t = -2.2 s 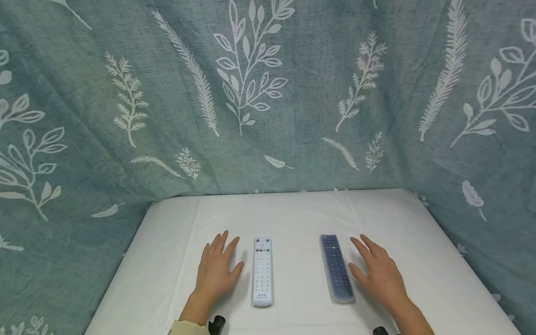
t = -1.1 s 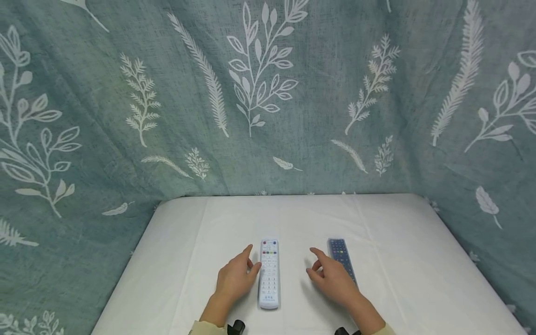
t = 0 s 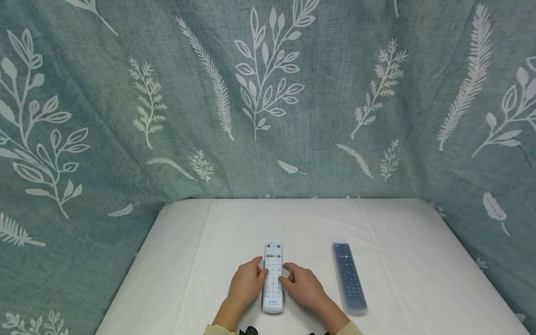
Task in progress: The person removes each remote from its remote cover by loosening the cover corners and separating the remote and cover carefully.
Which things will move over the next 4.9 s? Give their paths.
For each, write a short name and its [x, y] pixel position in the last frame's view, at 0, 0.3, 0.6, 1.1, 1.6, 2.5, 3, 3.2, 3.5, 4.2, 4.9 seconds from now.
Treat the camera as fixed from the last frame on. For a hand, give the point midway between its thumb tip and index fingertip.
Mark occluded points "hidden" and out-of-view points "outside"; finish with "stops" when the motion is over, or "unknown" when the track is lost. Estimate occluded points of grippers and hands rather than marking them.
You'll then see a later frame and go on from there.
white remote control: [273, 276] [273, 277] [274, 276] [277, 268] [277, 262] [279, 256] [280, 255] [279, 257] [275, 259] [281, 269] [282, 265]
translucent silicone remote cover: [273, 278] [273, 278] [274, 278] [277, 270] [277, 264] [279, 258] [281, 257] [279, 259] [276, 260] [281, 269] [282, 266]
left hand: [271, 260] [271, 261] [271, 260] [276, 258] [276, 253] [278, 250] [276, 246] [277, 246] [280, 245] [281, 249] [276, 246]
right hand: [288, 268] [287, 270] [287, 268] [290, 260] [291, 255] [292, 255] [293, 252] [293, 254] [291, 255] [293, 257] [295, 248]

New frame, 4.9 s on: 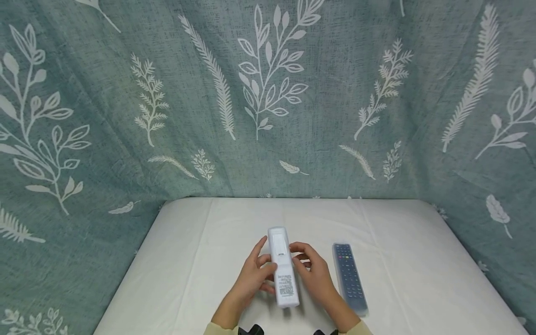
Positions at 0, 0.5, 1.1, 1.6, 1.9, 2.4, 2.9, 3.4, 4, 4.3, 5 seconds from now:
left hand: [277, 247] [280, 247] [279, 250] [280, 237] [282, 234] [284, 235] [285, 235] stops
right hand: [296, 248] [295, 236] [289, 230] [287, 234] [288, 232] [288, 235] [290, 235] stops

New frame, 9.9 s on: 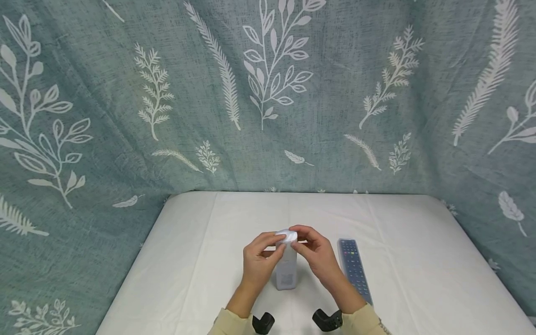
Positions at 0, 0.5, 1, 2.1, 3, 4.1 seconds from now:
left hand: [291, 238] [291, 237] [290, 238] [283, 242] [280, 241] [286, 240]

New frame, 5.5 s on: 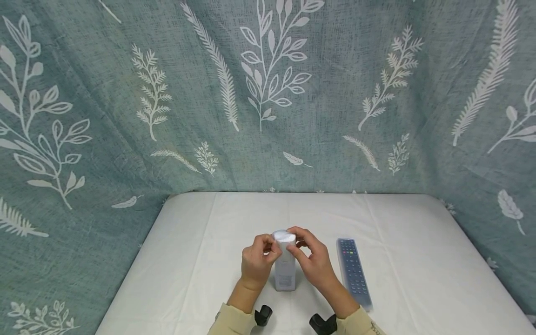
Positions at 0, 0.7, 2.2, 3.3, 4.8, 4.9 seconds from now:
left hand: [278, 239] [277, 238] [279, 236] [288, 244] [289, 252] [289, 253]
right hand: [294, 236] [293, 236] [293, 238] [294, 243] [294, 249] [294, 250]

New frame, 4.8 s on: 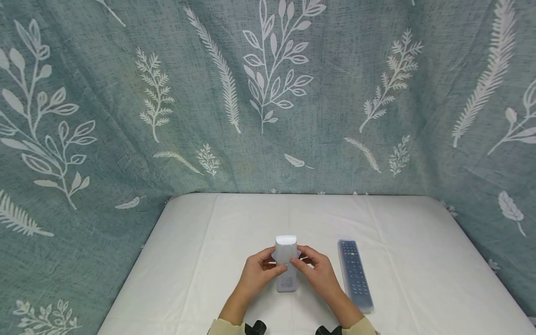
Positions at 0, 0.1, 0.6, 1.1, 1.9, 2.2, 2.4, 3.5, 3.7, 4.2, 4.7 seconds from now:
left hand: [291, 253] [291, 254] [291, 257] [292, 260] [291, 266] [290, 270] stops
right hand: [295, 250] [295, 250] [296, 253] [296, 258] [296, 265] stops

